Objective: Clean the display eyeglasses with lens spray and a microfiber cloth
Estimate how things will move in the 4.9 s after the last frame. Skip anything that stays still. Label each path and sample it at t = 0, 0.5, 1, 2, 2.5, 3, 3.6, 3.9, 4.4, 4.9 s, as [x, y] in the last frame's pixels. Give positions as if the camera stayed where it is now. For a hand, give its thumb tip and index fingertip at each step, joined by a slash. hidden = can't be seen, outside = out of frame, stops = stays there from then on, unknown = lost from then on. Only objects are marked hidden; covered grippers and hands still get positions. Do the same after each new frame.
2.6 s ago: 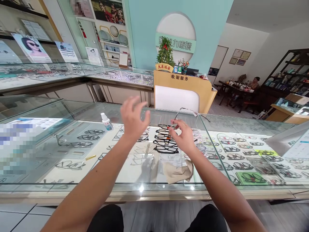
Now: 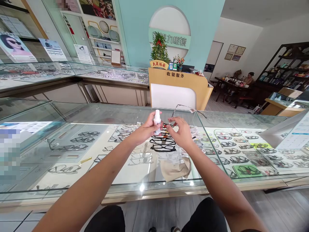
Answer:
thin black-framed eyeglasses: [180, 113] [176, 116] [168, 125] [171, 121] [172, 120] [174, 120] [177, 119] [184, 116] stops
small white lens spray bottle: [157, 122] [152, 127] [151, 127] [155, 131] [148, 121] [105, 116] stops
beige microfiber cloth: [175, 169] [175, 169] [175, 169] [175, 169] [175, 169] [175, 169] [175, 169] [175, 169] [182, 167] [169, 156]
left hand: [163, 125]/[162, 114] [155, 114]/[154, 132] [154, 116]/[155, 132] [161, 121]/[157, 135] [150, 112]/[151, 126] [119, 109]/[116, 113] [110, 112]/[91, 108] [168, 139]/[167, 140] [178, 179]/[176, 171] [171, 139]/[171, 141]
right hand: [168, 126]/[167, 122] [166, 128]/[164, 126] [164, 129]/[161, 138] [168, 122]/[163, 130] [170, 120]/[164, 127] [170, 120]/[164, 126] [173, 118]/[166, 124] [180, 114]/[173, 118] stops

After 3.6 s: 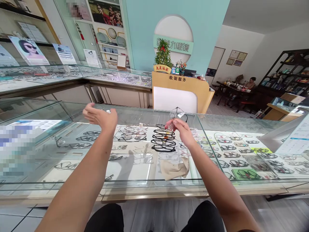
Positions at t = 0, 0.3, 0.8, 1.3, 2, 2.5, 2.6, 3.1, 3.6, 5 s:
thin black-framed eyeglasses: [177, 121] [184, 118] [183, 118] [184, 118] [175, 121] [169, 124] [169, 124] [167, 124] stops
beige microfiber cloth: [174, 169] [174, 169] [181, 167] [168, 155] [158, 125] [160, 124] [160, 124] [161, 124] [165, 124] [165, 126]
left hand: [115, 113]/[99, 109] [168, 139]/[167, 140] [176, 179]/[175, 171] [171, 139]/[170, 141] [155, 114]/[156, 118] [158, 116]/[157, 119] [158, 116]/[156, 119] [162, 121]/[159, 121] [164, 123]/[164, 117] [163, 126]/[164, 127]
right hand: [173, 120]/[167, 125] [180, 116]/[173, 120] [179, 116]/[173, 121] [180, 116]/[174, 120] [172, 122]/[167, 130] [166, 127]/[163, 135] [166, 127]/[163, 135] [165, 128]/[163, 138] [164, 131]/[162, 140] [169, 129]/[166, 137]

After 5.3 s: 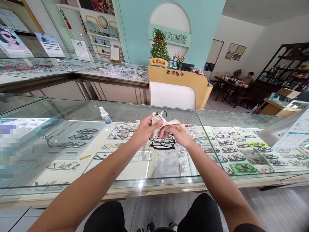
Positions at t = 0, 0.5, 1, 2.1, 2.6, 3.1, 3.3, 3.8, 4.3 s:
left hand: [164, 121]/[160, 123] [162, 121]/[161, 122] [157, 115]/[156, 123] [163, 123]/[160, 123] [164, 127]/[161, 123] [158, 116]/[158, 122] [164, 125]/[162, 122] [162, 120]/[161, 122] [158, 114]/[157, 123]
right hand: [164, 129]/[162, 139] [169, 125]/[165, 134] [164, 129]/[160, 135] [161, 130]/[160, 135] [165, 127]/[163, 132] [164, 127]/[163, 132] [165, 126]/[163, 131] [166, 123]/[165, 130] [162, 126]/[160, 132]

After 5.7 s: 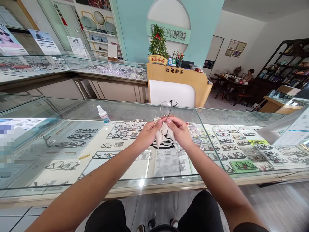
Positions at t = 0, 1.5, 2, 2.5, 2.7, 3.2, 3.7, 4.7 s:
left hand: [162, 120]/[164, 128] [171, 132]/[169, 127] [167, 123]/[167, 123] [170, 129]/[168, 125] [167, 123]/[168, 122] [170, 126]/[169, 119] [171, 128]/[169, 122] [166, 124]/[163, 131]
right hand: [167, 120]/[161, 122] [170, 117]/[164, 119] [166, 120]/[160, 121] [168, 119]/[162, 119] [166, 121]/[160, 122] [167, 121]/[165, 123] [168, 119]/[167, 121] [169, 120]/[168, 122]

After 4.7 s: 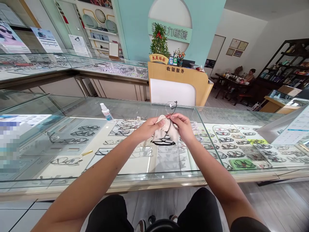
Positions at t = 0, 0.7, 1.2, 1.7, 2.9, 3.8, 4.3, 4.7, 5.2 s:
thin black-framed eyeglasses: [171, 114] [178, 111] [183, 107] [196, 109] [172, 114] [169, 114] [165, 109] stops
beige microfiber cloth: [165, 130] [161, 121] [162, 113] [174, 120] [76, 156] stops
left hand: [168, 121]/[164, 128] [156, 109]/[158, 116] [160, 114]/[163, 118] [173, 129]/[169, 137] [142, 129]/[139, 116] [170, 122]/[164, 107] [159, 112]/[147, 100] [161, 113]/[149, 102] [161, 113]/[151, 102]
right hand: [170, 117]/[169, 119] [180, 111]/[179, 114] [176, 113]/[176, 115] [183, 112]/[182, 116] [180, 118]/[179, 121] [183, 116]/[179, 119] [175, 118]/[183, 107] [176, 117]/[182, 109] [178, 116]/[183, 108]

